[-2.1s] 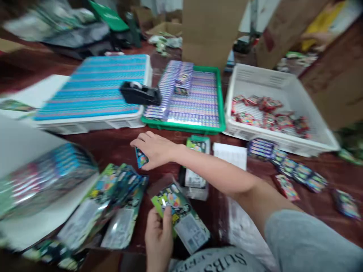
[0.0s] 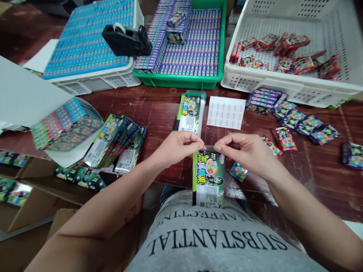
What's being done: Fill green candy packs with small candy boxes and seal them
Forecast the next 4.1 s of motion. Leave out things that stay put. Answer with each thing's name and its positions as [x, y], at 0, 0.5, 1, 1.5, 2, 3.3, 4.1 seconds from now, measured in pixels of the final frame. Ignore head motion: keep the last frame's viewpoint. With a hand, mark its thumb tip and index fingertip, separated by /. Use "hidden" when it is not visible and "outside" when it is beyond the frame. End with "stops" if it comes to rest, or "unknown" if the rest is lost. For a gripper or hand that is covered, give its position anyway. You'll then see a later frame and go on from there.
green candy pack: [209, 178] [216, 177] [208, 174] [203, 159] [202, 157] [206, 133] [224, 145]
small blue candy box: [238, 172] [238, 172] [240, 168] [257, 160] [246, 160] hidden hidden
small purple candy box: [259, 109] [259, 109] [259, 109] [259, 109] [259, 109] [257, 138] [259, 154]
left hand: [204, 146]/[205, 148] [216, 156]/[216, 155] [214, 151]/[213, 150] [177, 134]/[178, 135] [179, 131]/[180, 135] [186, 113]/[184, 117] [208, 122]/[202, 128]
right hand: [216, 148]/[216, 150] [233, 159]/[225, 155] [239, 178]/[243, 154] [248, 173]/[266, 154] [243, 178]/[245, 152] [273, 131]/[267, 132] [263, 172]/[270, 146]

